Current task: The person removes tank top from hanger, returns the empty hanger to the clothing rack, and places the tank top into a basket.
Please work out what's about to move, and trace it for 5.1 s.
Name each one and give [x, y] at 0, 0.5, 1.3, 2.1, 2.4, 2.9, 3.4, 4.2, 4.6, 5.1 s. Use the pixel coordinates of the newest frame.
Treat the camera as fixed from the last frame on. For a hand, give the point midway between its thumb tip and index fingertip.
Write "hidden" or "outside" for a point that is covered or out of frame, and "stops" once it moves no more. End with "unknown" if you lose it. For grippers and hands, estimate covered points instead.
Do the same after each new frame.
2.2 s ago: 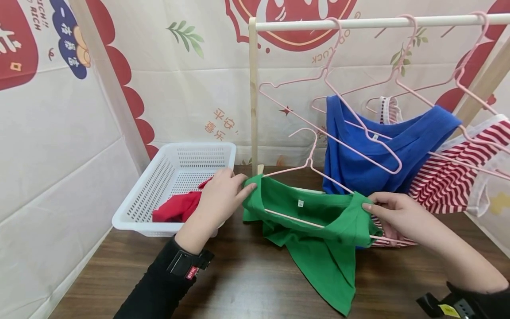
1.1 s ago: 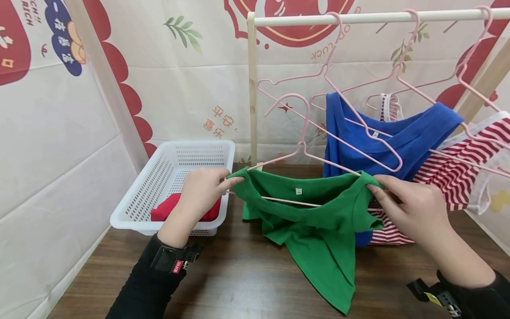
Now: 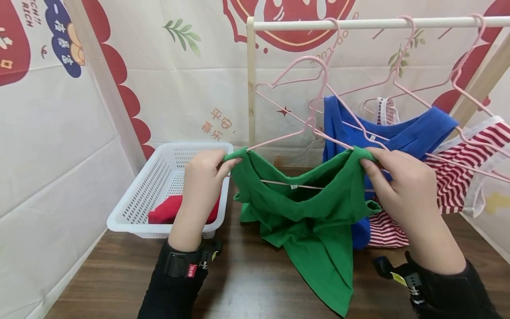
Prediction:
green tank top: [309, 222] [313, 225] [313, 225] [308, 212] [307, 211] [310, 220] [314, 226] stops
pink hanger: [309, 144] [330, 151] [336, 156] [354, 151] [357, 148] [341, 156] [328, 157] [320, 154] [302, 146] [282, 140]
left hand: [239, 166] [257, 169] [260, 162] [233, 150] [228, 150] [239, 155] [261, 167] [252, 165] [233, 156] [216, 151]
right hand: [371, 154] [360, 155] [362, 158] [382, 154] [383, 155] [369, 161] [357, 162] stops

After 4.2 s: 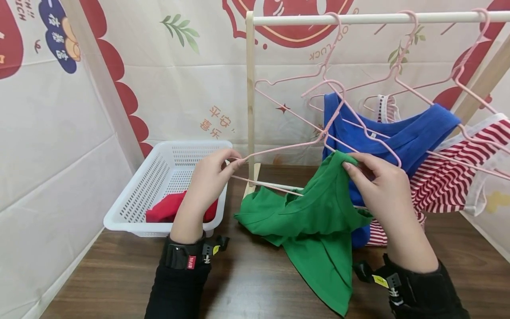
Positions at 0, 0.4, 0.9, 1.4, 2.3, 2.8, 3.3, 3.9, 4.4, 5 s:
green tank top: [316, 223] [316, 223] [315, 223] [316, 226] [316, 225] [315, 229] [314, 239] stops
pink hanger: [320, 152] [301, 144] [281, 138] [263, 138] [242, 132] [236, 121] [255, 134] [271, 139] [281, 139] [308, 143]
left hand: [251, 163] [232, 154] [214, 149] [198, 149] [181, 148] [179, 147] [193, 150] [206, 154] [212, 153] [230, 152]
right hand: [355, 160] [356, 161] [357, 163] [356, 165] [366, 164] [359, 167] [363, 156] [353, 167] [361, 175] [393, 184]

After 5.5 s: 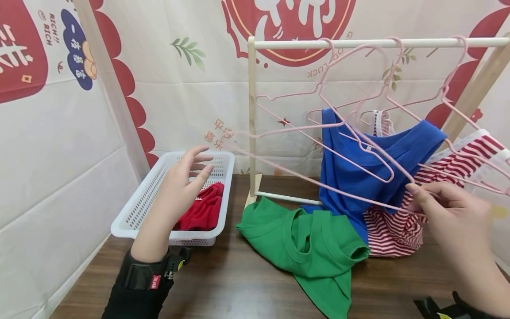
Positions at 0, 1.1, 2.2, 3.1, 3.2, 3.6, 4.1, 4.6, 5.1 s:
pink hanger: [344, 144] [446, 111] [390, 111] [342, 108] [336, 108] [314, 111] [299, 110] [301, 109] [307, 110]
pink hanger: [319, 111] [319, 111] [319, 111] [319, 111] [319, 111] [310, 111] [293, 109] stops
left hand: [221, 160] [251, 189] [262, 192] [260, 188] [258, 188] [257, 189] [257, 189] [265, 191] [270, 197]
right hand: [420, 190] [490, 188] [441, 169] [396, 145] [389, 147] [366, 147] [345, 145] [352, 143] [362, 147]

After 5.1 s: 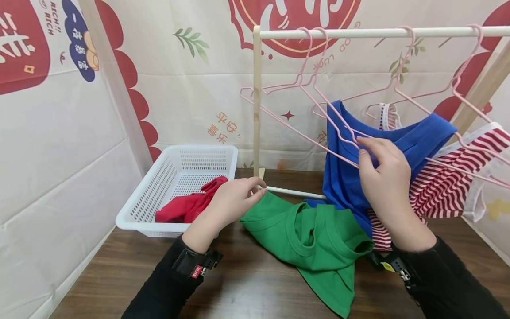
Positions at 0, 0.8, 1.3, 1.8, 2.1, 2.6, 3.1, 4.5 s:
green tank top: [316, 240] [316, 240] [315, 241] [315, 242] [315, 244] [309, 234] [274, 213] [281, 215]
left hand: [274, 191] [279, 215] [278, 222] [274, 227] [273, 225] [276, 196] [272, 173] [288, 225]
right hand: [369, 141] [324, 208] [325, 225] [326, 229] [328, 226] [334, 214] [336, 207] [324, 215]

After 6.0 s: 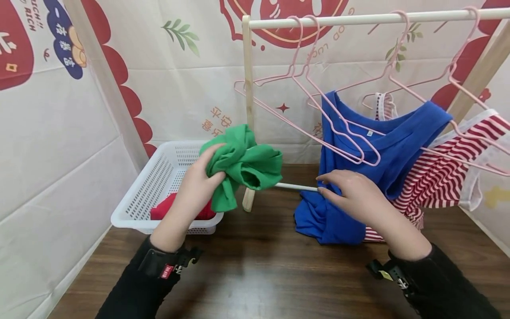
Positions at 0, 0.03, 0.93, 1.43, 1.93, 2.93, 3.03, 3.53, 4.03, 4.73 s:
green tank top: [241, 165] [238, 164] [172, 176] [176, 188] [180, 186] [165, 188] stops
blue tank top: [363, 163] [363, 163] [363, 163] [363, 163] [363, 163] [363, 163] [363, 163] [363, 163] [350, 166] [348, 166]
left hand: [233, 157] [229, 156] [166, 169] [171, 184] [180, 175] [247, 171] [251, 171] [265, 177] [267, 183] [258, 176]
right hand: [325, 185] [325, 186] [321, 193] [323, 195] [324, 193] [349, 171] [364, 162] [427, 128] [444, 114] [446, 129]

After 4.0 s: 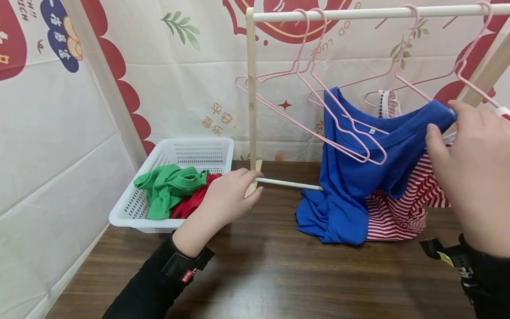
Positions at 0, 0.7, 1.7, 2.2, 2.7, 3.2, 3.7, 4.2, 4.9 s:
blue tank top: [363, 166] [359, 166] [352, 168] [346, 177] [344, 186] [342, 195] [336, 202] [327, 206] [315, 212]
pink hanger: [394, 90] [391, 92] [392, 100] [375, 118] [367, 132] [355, 147] [343, 156] [327, 164] [306, 174]
left hand: [271, 182] [261, 174] [256, 175] [249, 174] [246, 175] [244, 175] [246, 169] [246, 167] [251, 174]
right hand: [455, 112] [456, 127] [450, 146] [428, 154] [414, 165] [405, 175] [388, 183] [373, 187] [355, 192]

